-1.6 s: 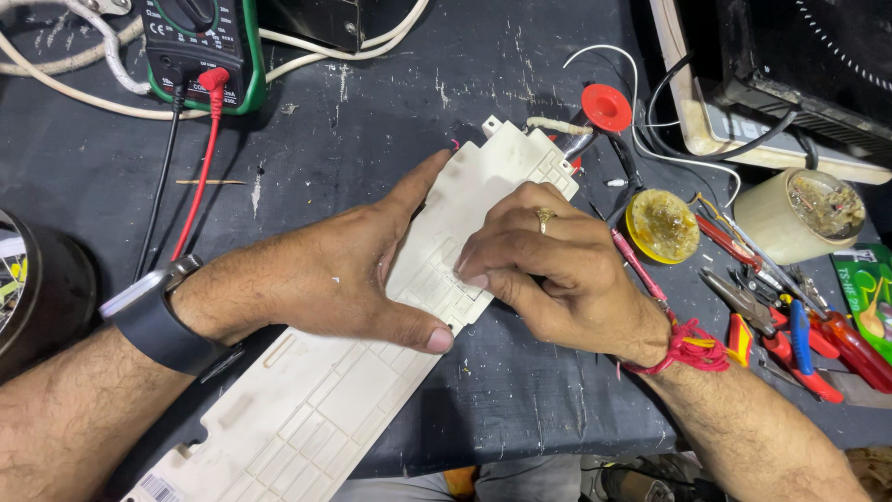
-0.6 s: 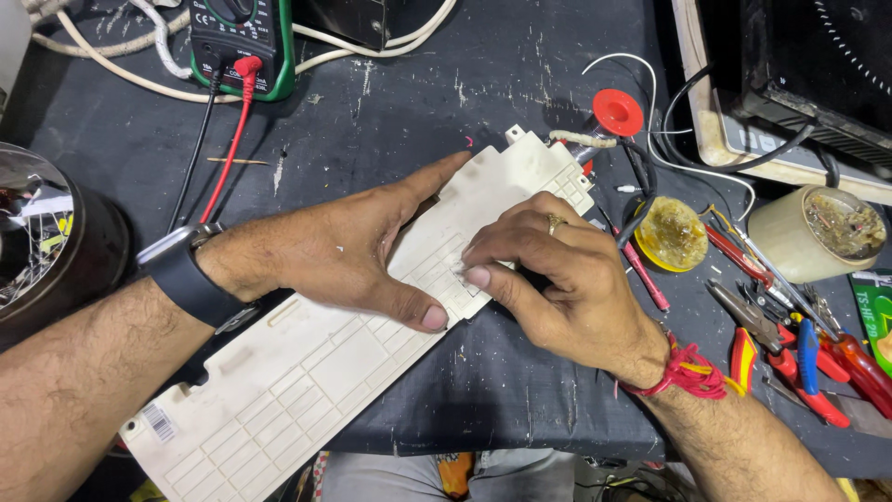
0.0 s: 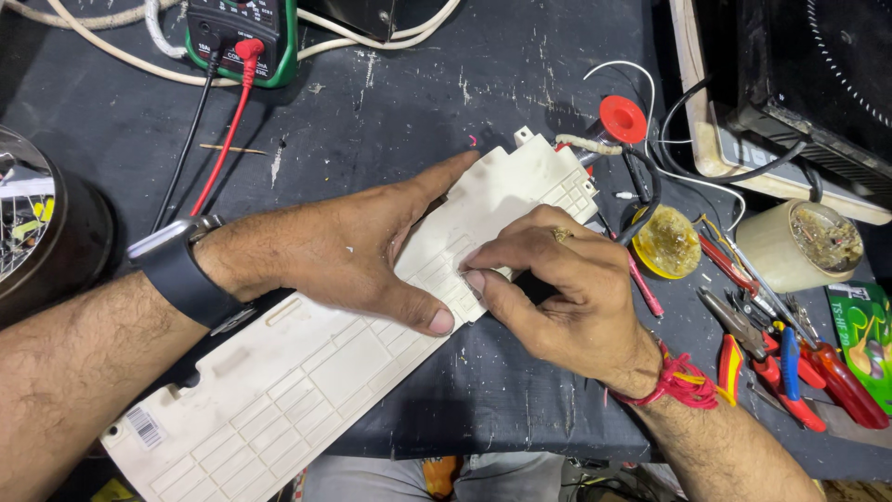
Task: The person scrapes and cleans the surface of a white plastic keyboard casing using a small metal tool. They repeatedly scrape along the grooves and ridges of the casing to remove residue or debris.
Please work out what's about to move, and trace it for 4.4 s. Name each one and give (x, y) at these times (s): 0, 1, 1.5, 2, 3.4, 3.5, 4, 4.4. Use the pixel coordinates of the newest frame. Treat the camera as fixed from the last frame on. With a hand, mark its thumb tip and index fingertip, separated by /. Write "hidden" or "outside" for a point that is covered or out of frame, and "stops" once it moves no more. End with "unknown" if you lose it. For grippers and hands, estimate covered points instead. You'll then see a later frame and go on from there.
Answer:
left hand: (443, 329)/(457, 159) (432, 347)/(445, 157) (437, 346)/(448, 159) (441, 346)/(454, 156) (447, 349)/(456, 150) (443, 341)/(447, 156) (444, 350)/(457, 158) (449, 347)/(458, 158)
right hand: (476, 279)/(478, 265) (472, 265)/(470, 242) (487, 286)/(464, 271) (483, 276)/(453, 264) (469, 266)/(475, 251) (468, 273)/(474, 262) (459, 269)/(461, 262) (476, 275)/(472, 265)

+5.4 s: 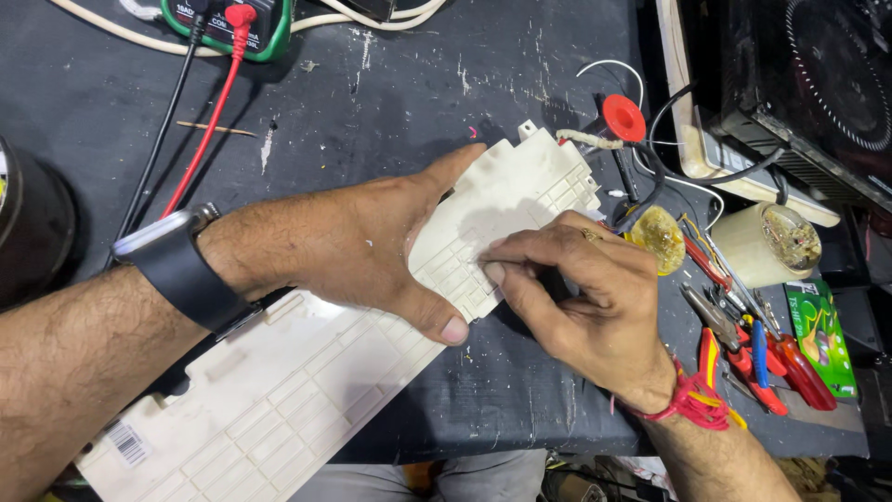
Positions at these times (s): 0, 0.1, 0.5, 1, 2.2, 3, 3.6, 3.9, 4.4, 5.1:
small metal blade: (482, 262) (489, 265) (501, 267) (500, 280) (484, 281) (489, 281) (481, 281) stops
right hand: (506, 275)/(508, 259) (502, 275)/(501, 262) (533, 286)/(512, 263) (514, 288)/(516, 278) (502, 296)/(500, 293) (509, 290)/(506, 295) (506, 296)/(477, 274) (497, 291)/(472, 270) (494, 289)/(471, 271) (488, 288)/(469, 275)

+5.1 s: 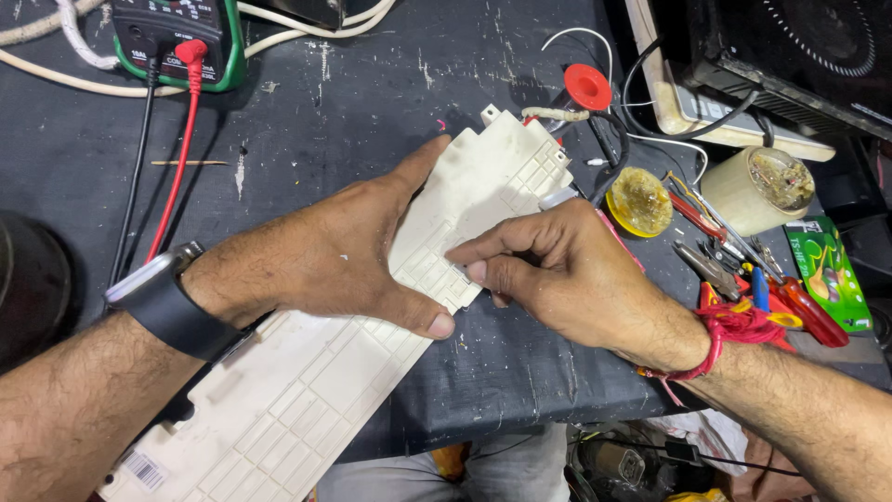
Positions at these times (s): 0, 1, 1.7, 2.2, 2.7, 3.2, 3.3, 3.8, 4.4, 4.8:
white plastic casing: (343, 332) (345, 331) (349, 334) (350, 335) (349, 334) (349, 334) (349, 335) (361, 340) stops
small metal blade: (460, 268) (483, 247) (472, 272) (473, 275) (475, 274) (474, 274) (472, 275) (474, 276) stops
left hand: (438, 330)/(423, 140) (447, 327)/(435, 141) (453, 332)/(440, 137) (457, 331)/(444, 139) (453, 330)/(442, 140) (450, 330)/(439, 144) (454, 332)/(441, 138) (460, 339)/(440, 144) stops
right hand: (474, 273)/(455, 264) (496, 276)/(480, 221) (495, 296)/(484, 276) (496, 291)/(487, 277) (500, 291)/(488, 275) (498, 298)/(490, 282) (498, 307)/(486, 285) (501, 320)/(496, 294) (507, 311)/(492, 285) (510, 321)/(495, 289)

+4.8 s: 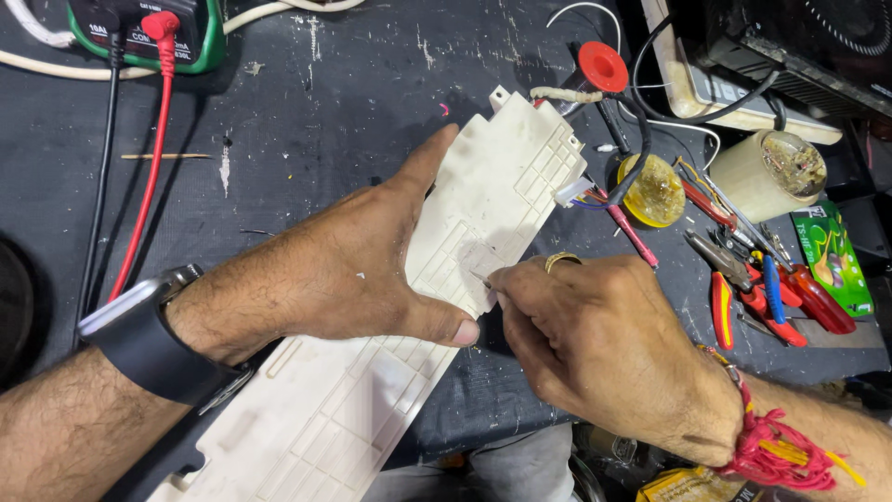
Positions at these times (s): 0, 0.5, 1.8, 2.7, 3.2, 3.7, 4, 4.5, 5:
small metal blade: (482, 279) (475, 278) (499, 272) (492, 286) (492, 289) (490, 290) (491, 291) (487, 286) (494, 287)
right hand: (515, 323)/(500, 291) (508, 318)/(508, 308) (518, 302)/(512, 284) (516, 312)/(512, 297) (519, 321)/(507, 297) (517, 326)/(510, 305) (520, 330)/(515, 312) (511, 326)/(513, 312) (524, 320)/(525, 317)

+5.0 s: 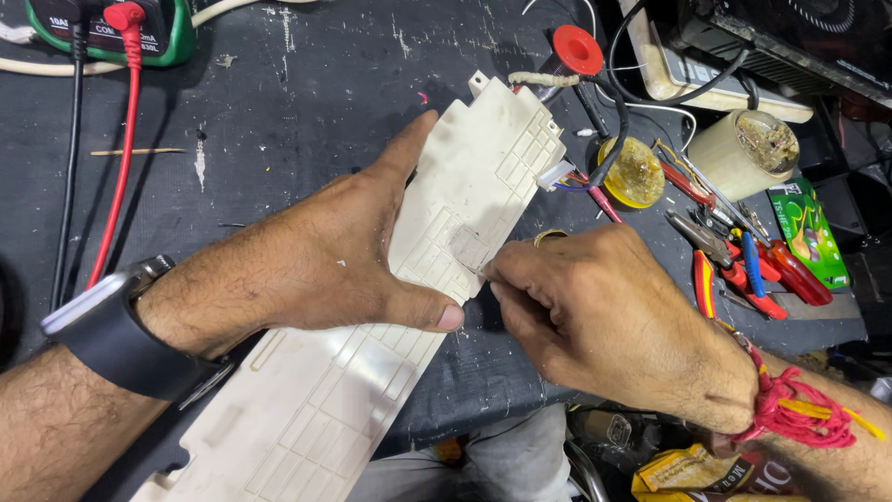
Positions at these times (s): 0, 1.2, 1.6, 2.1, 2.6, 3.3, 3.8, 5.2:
left hand: (464, 321)/(427, 103) (451, 320)/(415, 109) (454, 322)/(419, 112) (457, 321)/(421, 109) (451, 321)/(413, 111) (446, 321)/(414, 120) (447, 325)/(408, 116) (455, 317)/(422, 96)
right hand: (511, 305)/(512, 302) (504, 299)/(501, 290) (502, 298)/(498, 286) (503, 306)/(499, 290) (504, 297)/(499, 286) (515, 308)/(525, 299) (506, 311)/(516, 303) (498, 277)/(500, 269)

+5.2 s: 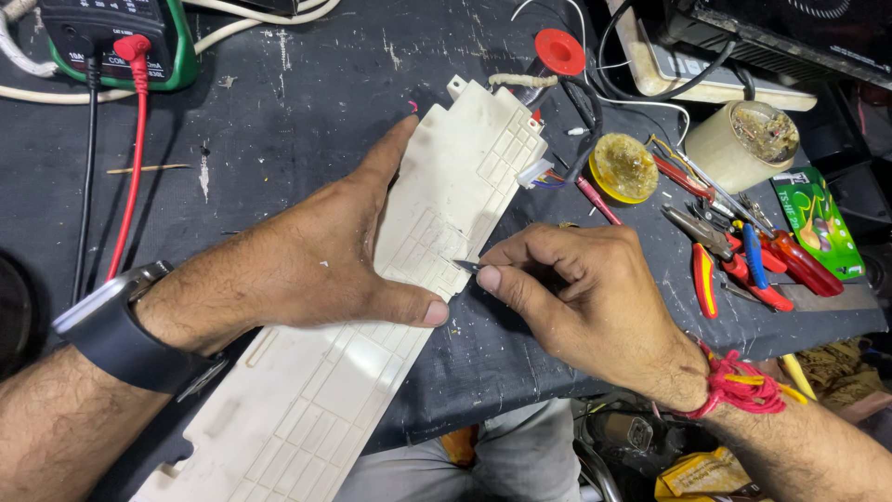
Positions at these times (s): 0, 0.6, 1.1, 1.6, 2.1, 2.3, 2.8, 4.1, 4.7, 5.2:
left hand: (446, 315)/(409, 109) (448, 323)/(410, 110) (434, 319)/(399, 127) (441, 313)/(406, 113) (443, 316)/(408, 118) (442, 317)/(409, 115) (443, 322)/(411, 115) (444, 323)/(408, 120) (442, 330)/(404, 124) (449, 325)/(416, 114)
right hand: (488, 276)/(491, 269) (484, 290)/(489, 276) (475, 279)/(482, 285) (491, 276)/(495, 272) (488, 279)/(492, 269) (485, 281)/(488, 270) (483, 283)/(488, 277) (484, 282)/(482, 279) (478, 291)/(478, 285) (473, 278)/(474, 283)

